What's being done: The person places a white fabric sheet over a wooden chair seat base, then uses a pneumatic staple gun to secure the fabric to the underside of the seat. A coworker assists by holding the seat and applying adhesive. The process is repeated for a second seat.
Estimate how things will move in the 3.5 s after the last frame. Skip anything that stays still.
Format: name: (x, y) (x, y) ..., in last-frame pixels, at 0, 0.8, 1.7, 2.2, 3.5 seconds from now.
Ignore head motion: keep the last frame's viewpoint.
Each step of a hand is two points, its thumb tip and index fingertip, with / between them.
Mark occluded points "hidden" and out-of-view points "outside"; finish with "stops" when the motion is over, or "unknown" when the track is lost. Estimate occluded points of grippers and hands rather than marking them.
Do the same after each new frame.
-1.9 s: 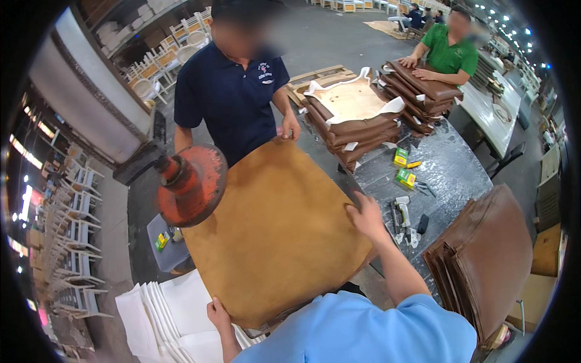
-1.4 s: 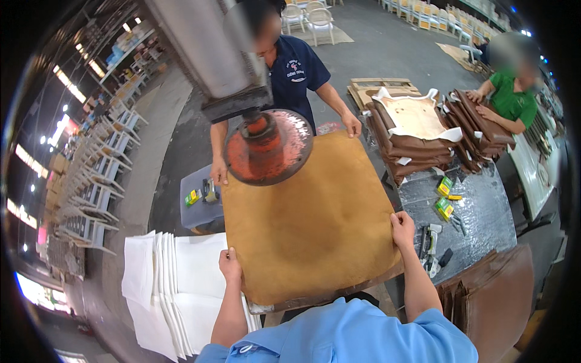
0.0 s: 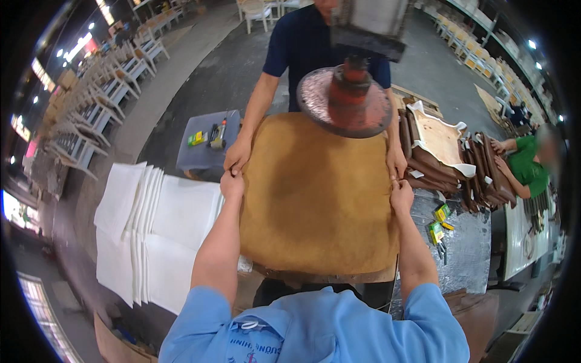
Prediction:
tan-backed brown leather sheet: (318, 195) (310, 199) (297, 175) stops
wooden seat base with white padding: (180, 272) (180, 272) (174, 273) (169, 268) (81, 280)
left hand: (240, 167)/(236, 170) (223, 227)/(218, 222) (204, 284)/(191, 275) (172, 288)/(165, 282) (93, 360)/outside
right hand: (396, 178)/(398, 183) (314, 227)/(318, 202) (285, 264)/(293, 235) (273, 261)/(281, 229) (95, 269)/(86, 260)

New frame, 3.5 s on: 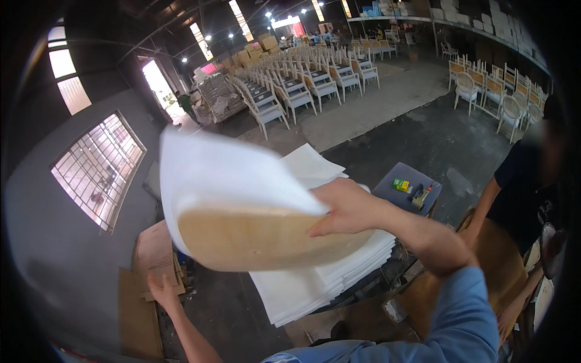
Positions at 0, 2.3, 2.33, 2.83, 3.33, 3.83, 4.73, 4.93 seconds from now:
tan-backed brown leather sheet: (477, 263) (477, 263) (477, 263) (477, 263) (477, 263) (477, 263) (477, 263) (481, 276)
wooden seat base with white padding: (268, 218) (477, 279) (479, 278) (486, 277) (481, 294) stops
left hand: (163, 266)/(151, 261) (419, 237)/(426, 246) (420, 238)/(426, 246) (439, 221)/(442, 227) (444, 250)/(450, 259) (433, 277)/(432, 270) (434, 285)/(432, 275) (435, 281)/(432, 260)
right hand: (318, 231)/(311, 214) (498, 344)/(506, 328) (499, 344)/(506, 328) (513, 327)/(514, 318) (497, 342)/(492, 341) (486, 347)/(489, 342) (477, 356)/(487, 356) (487, 352)/(503, 345)

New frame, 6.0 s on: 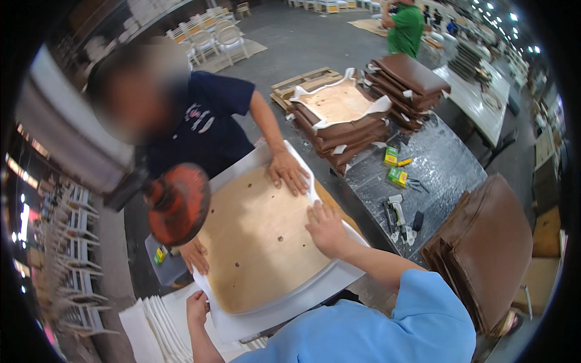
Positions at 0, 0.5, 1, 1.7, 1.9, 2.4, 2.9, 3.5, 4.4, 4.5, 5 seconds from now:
tan-backed brown leather sheet: (332, 201) (262, 254) (205, 291) (342, 221) (349, 220) (268, 265) (208, 291) (209, 294) hidden hidden hidden
left hand: (205, 288)/(210, 288) (212, 281)/(213, 282) (210, 282)/(214, 285) (199, 272)/(201, 276) (199, 273)/(201, 279) (204, 266)/(205, 274) (202, 263)/(202, 264) (218, 299)/(221, 302) (214, 298)/(220, 304) (211, 297)/(216, 302) (206, 294)/(209, 298)
right hand: (307, 225)/(310, 207) (319, 215)/(324, 194) (316, 201)/(322, 187) (313, 202)/(329, 194) (312, 204)/(327, 196) (320, 199)/(326, 196) (325, 190)/(332, 189) (328, 196)/(337, 189) (318, 218)/(339, 207) (317, 223)/(339, 213) (320, 220)/(335, 201)

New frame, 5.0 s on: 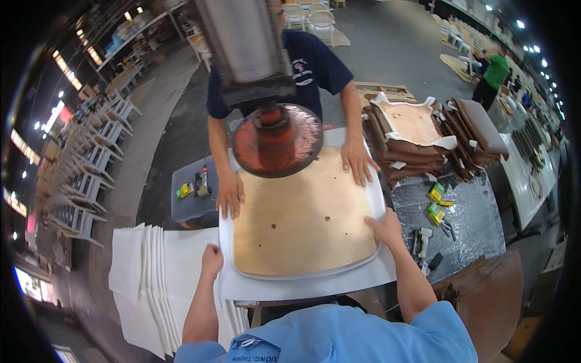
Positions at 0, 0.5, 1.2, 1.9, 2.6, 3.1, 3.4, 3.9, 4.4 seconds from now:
left hand: (222, 245)/(221, 250) (231, 232)/(219, 228) (238, 218)/(221, 210) (237, 229)/(227, 217) (269, 244)/(265, 230) (278, 251)/(274, 233) (272, 250)/(270, 238) (251, 248)/(251, 246) (248, 258)/(244, 260)
right hand: (364, 219)/(382, 208) (368, 216)/(386, 197) (358, 204)/(363, 191) (359, 204)/(362, 191) (358, 208)/(360, 193) (345, 222)/(343, 212) (343, 224)/(342, 212) (343, 224)/(342, 212) (338, 226)/(339, 213)

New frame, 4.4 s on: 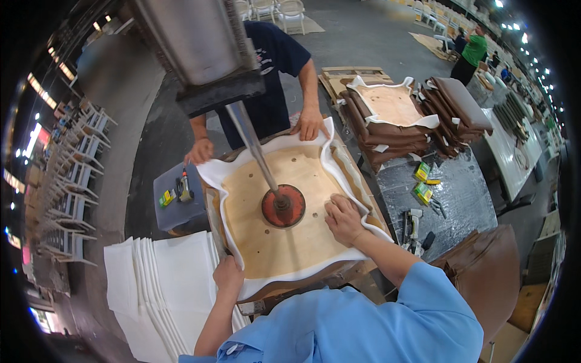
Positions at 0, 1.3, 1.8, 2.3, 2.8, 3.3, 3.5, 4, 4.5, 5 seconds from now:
tan-backed brown leather sheet: (300, 282) (297, 281) (311, 273) (311, 275) (316, 276) (324, 269) (326, 273) (309, 276) (338, 262) (362, 233)
left hand: (240, 262)/(236, 264) (255, 278)/(272, 285) (270, 274)/(285, 286) (300, 271)/(312, 277) (299, 275)/(315, 286) (299, 270)/(313, 281) (300, 275)/(315, 286) (274, 274)/(289, 283) (346, 288)/(349, 271) (335, 263)/(335, 256)
right hand: (327, 219)/(327, 204) (349, 250)/(342, 260) (357, 236)/(355, 246) (333, 252)/(330, 269) (346, 254)/(342, 270) (353, 243)/(355, 254) (354, 244)/(355, 257) (336, 248)/(336, 261) (415, 236)/(412, 240) (409, 229)/(417, 225)

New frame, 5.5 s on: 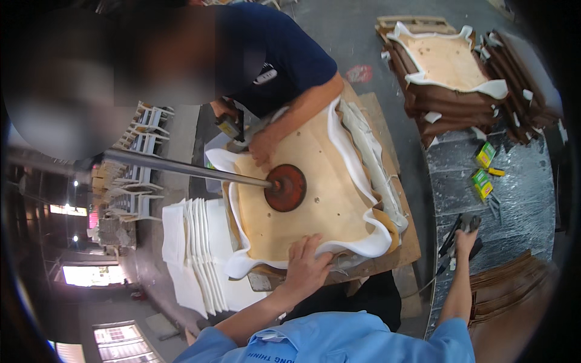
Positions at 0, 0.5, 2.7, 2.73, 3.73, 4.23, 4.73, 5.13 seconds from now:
tan-backed brown leather sheet: (334, 257) (349, 245) (362, 238) (362, 237) (356, 234) (353, 233) (353, 236) (343, 237)
gray pneumatic staple gun: (463, 231) (417, 301) (378, 260) (378, 258) (366, 243) (365, 238) (363, 237) (385, 249)
left hand: (331, 267)/(330, 257) (344, 254)/(343, 244) (353, 237)/(351, 231) (353, 237)/(350, 232) (351, 236)/(350, 230) (350, 234)/(348, 230) (351, 235)/(350, 231) (334, 230)/(333, 228)
right hand: (458, 229)/(470, 220) (402, 301)/(423, 288) (364, 268)/(377, 248) (364, 267)/(376, 249) (349, 249)/(359, 242) (350, 247)/(361, 241) (348, 245)/(358, 238) (362, 252)/(373, 246)

